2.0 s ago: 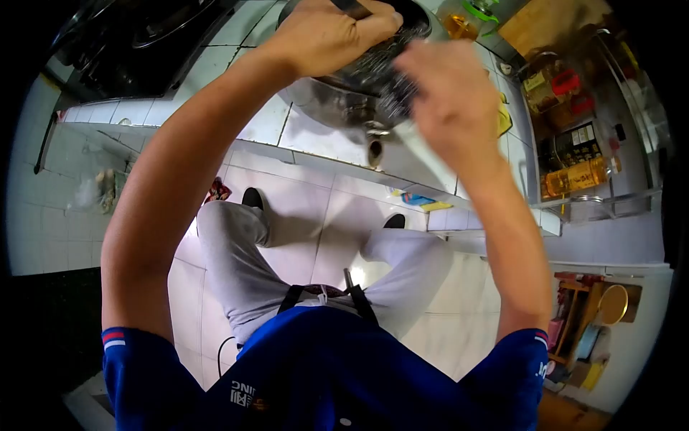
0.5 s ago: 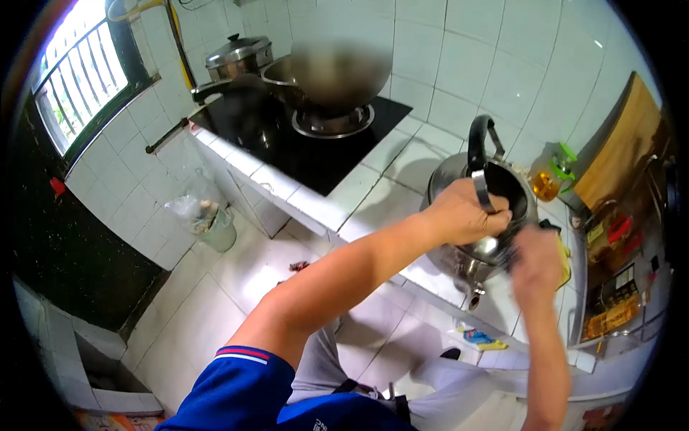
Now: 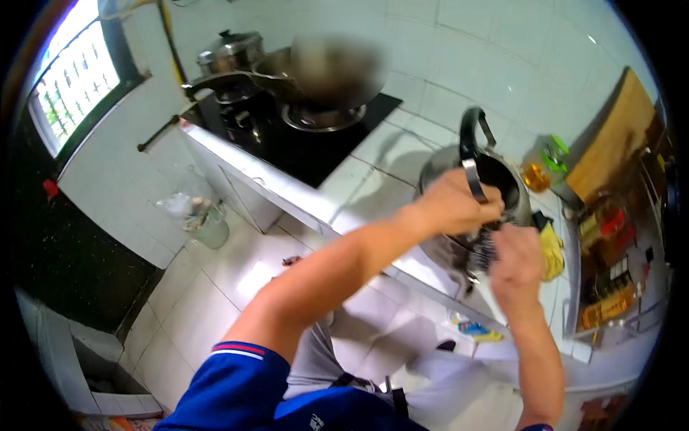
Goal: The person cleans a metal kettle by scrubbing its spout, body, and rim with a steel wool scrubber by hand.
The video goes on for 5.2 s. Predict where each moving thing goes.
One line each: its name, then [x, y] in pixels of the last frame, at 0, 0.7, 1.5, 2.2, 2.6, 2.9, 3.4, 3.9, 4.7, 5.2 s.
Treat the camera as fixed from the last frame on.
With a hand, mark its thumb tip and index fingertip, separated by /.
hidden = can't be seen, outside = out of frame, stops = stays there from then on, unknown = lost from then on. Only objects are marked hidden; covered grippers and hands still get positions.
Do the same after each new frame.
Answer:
stainless steel kettle: [472, 207] [474, 224] [469, 227] [467, 225] [466, 221] [468, 225] [473, 224] [481, 218] [465, 234] [459, 232]
steel wool scrubber: [487, 248] [511, 238] [492, 247] [496, 240] [517, 224] [498, 239] [528, 229] [528, 226] [524, 241] [516, 242]
left hand: [496, 205]/[487, 207] [494, 205]/[482, 207] [498, 202]/[483, 206] [515, 201]/[497, 205] [511, 198]/[495, 195] [513, 203]/[504, 201] [511, 200]/[500, 205] [505, 205]/[493, 216] [536, 230]/[510, 222] [507, 235]/[492, 223]
right hand: [507, 247]/[502, 230] [528, 239]/[521, 218] [512, 250]/[502, 232] [516, 229]/[506, 219] [530, 230]/[523, 219] [514, 238]/[507, 234] [534, 227]/[534, 218] [522, 227]/[529, 209] [516, 248]/[519, 224] [507, 235]/[515, 220]

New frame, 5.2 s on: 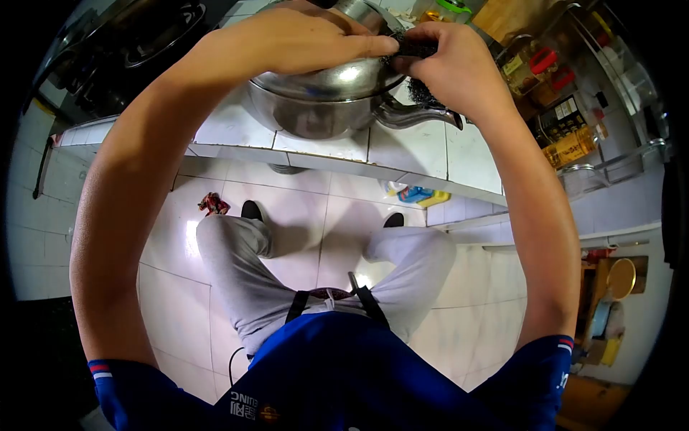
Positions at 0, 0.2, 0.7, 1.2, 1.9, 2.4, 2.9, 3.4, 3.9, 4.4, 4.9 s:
stainless steel kettle: [323, 71] [311, 72] [306, 66] [313, 65] [315, 69] [318, 63] [319, 63] [318, 64] stops
steel wool scrubber: [418, 67] [410, 78] [398, 89] [398, 85] [389, 93] [398, 90] [400, 87] [395, 84] stops
left hand: [394, 51]/[372, 51] [382, 45]/[363, 43] [384, 47]/[348, 49] [375, 47]/[368, 39] [380, 36]/[352, 41] [380, 43]/[344, 38] [387, 34]/[370, 37] [392, 38]/[349, 31] [382, 37]/[345, 32] [389, 38]/[358, 36] [381, 34]/[345, 35]
right hand: [400, 60]/[406, 43] [393, 70]/[405, 49] [379, 63]/[390, 47] [391, 48]/[399, 49] [391, 59]/[393, 61] [397, 50]/[401, 50] [396, 55]/[399, 59] [388, 39]/[391, 38] [387, 44]/[392, 51] [384, 33]/[386, 33] [381, 39]/[389, 44]

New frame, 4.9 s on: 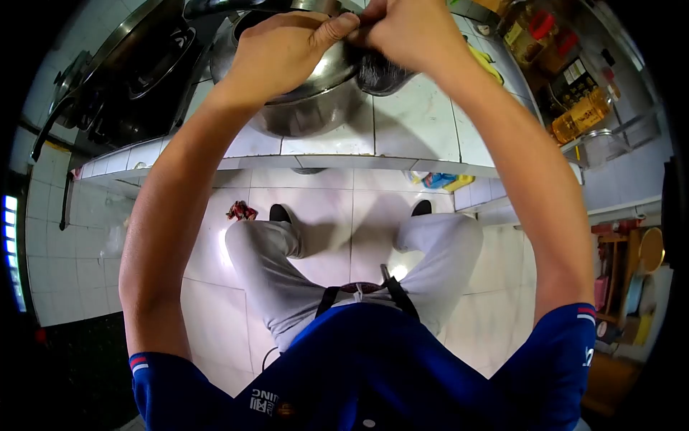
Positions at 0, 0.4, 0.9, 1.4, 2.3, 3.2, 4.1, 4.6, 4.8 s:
stainless steel kettle: [299, 67] [300, 67] [297, 68] [296, 69] [291, 67] [295, 67] [298, 52] stops
steel wool scrubber: [379, 71] [380, 70] [370, 83] [378, 60] [368, 68] [371, 37] [385, 38] [377, 30] [376, 26]
left hand: [355, 26]/[327, 33] [345, 27]/[318, 31] [336, 20]/[324, 30] [344, 18]/[335, 32] [330, 28]/[315, 44] [321, 29]/[294, 37] [301, 51]/[298, 43] [293, 47]/[299, 48] [293, 43]/[295, 52]
right hand: [357, 31]/[368, 33] [361, 31]/[369, 34] [351, 37]/[362, 38] [355, 19]/[363, 20] [352, 29]/[358, 27] [355, 13]/[363, 6] [373, 48]/[375, 10] [364, 42]/[368, 19] [365, 36]/[366, 18]

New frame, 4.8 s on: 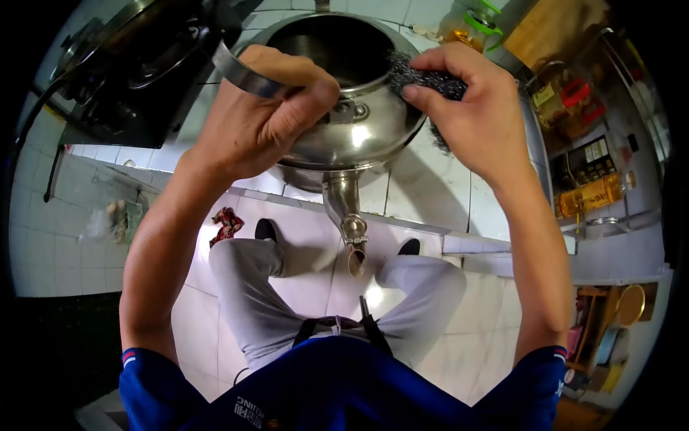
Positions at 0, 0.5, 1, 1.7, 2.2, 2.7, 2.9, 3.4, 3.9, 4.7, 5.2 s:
stainless steel kettle: [336, 99] [337, 107] [330, 107] [323, 113] [330, 111] [332, 103] [334, 99] [337, 100] stops
steel wool scrubber: [428, 86] [430, 90] [384, 104] [398, 104] [360, 90] [362, 88] [321, 68] [357, 43] [342, 93] [307, 67] [334, 100]
left hand: [329, 91]/[325, 95] [303, 113]/[314, 96] [311, 117]/[276, 75] [303, 111]/[289, 69] [295, 228]/[261, 172] [277, 142]/[270, 111] [277, 141]/[272, 110] [269, 140]/[266, 106] [270, 139]/[268, 108] [270, 136]/[271, 104] [268, 134]/[273, 104]
right hand: [414, 95]/[419, 71] [423, 111]/[417, 69] [382, 130]/[348, 79] [388, 123]/[360, 68] [343, 114]/[345, 55] [345, 112]/[344, 68] [311, 84]/[314, 47] [342, 72]/[331, 32] [352, 101]/[306, 60] [313, 82]/[300, 37] [335, 105]/[323, 62]

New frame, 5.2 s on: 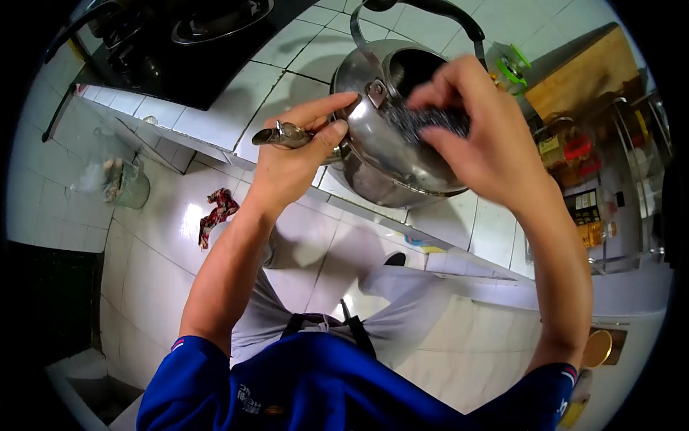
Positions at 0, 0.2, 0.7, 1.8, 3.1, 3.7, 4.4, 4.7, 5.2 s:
stainless steel kettle: [407, 122] [407, 122] [416, 130] [419, 132] [419, 128] [416, 133] [412, 135] [436, 144] [430, 134]
steel wool scrubber: [428, 123] [419, 103] [426, 113] [424, 99] [442, 135] [419, 98] [542, 184] [531, 168] [498, 127]
left hand: [339, 129]/[349, 103] [336, 125]/[343, 97] [346, 129]/[357, 102] [358, 127]/[366, 103] [356, 126]/[362, 96] [352, 128]/[359, 99] [323, 105]/[322, 68] [360, 172]/[331, 152] [450, 165]/[429, 150]
right hand: [425, 126]/[432, 91] [411, 111]/[420, 73] [422, 119]/[433, 83] [420, 110]/[424, 80] [441, 131]/[452, 102] [420, 109]/[426, 82] [532, 187]/[558, 181] [522, 169]/[549, 162] [498, 137]/[503, 117]

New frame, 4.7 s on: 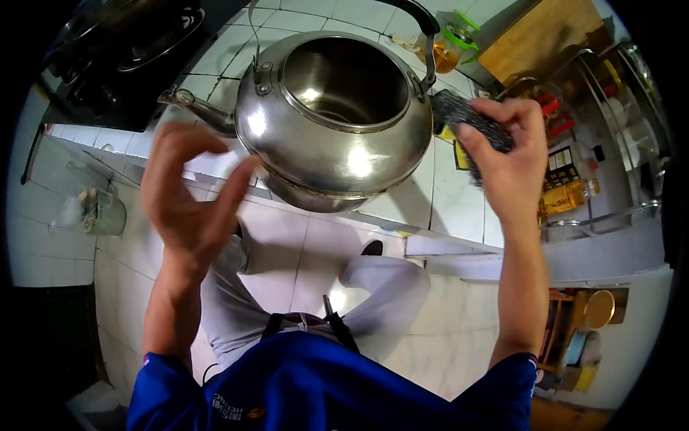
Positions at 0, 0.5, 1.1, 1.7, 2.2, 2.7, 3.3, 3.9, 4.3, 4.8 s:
stainless steel kettle: [335, 116] [333, 108] [338, 117] [325, 112] [308, 91] [306, 95] [305, 87] [331, 115] [301, 93] [303, 98]
steel wool scrubber: [472, 125] [422, 87] [427, 107] [483, 113] [451, 52] [461, 62] [469, 76] [464, 77] [430, 55] [398, 13]
left hand: [255, 163]/[221, 149] [363, 137]/[337, 126] [369, 129]/[327, 128] [364, 135]/[326, 131] [365, 139]/[336, 130] [352, 148]/[332, 137] [355, 141]/[341, 120] outside outside outside
right hand: [461, 128]/[493, 114] [423, 97]/[428, 74] [427, 105]/[430, 100] [490, 104]/[486, 90] [451, 45]/[451, 27] [456, 54]/[456, 40] [476, 67]/[469, 52] [457, 59]/[458, 54] [420, 61]/[459, 28] [382, 20]/outside

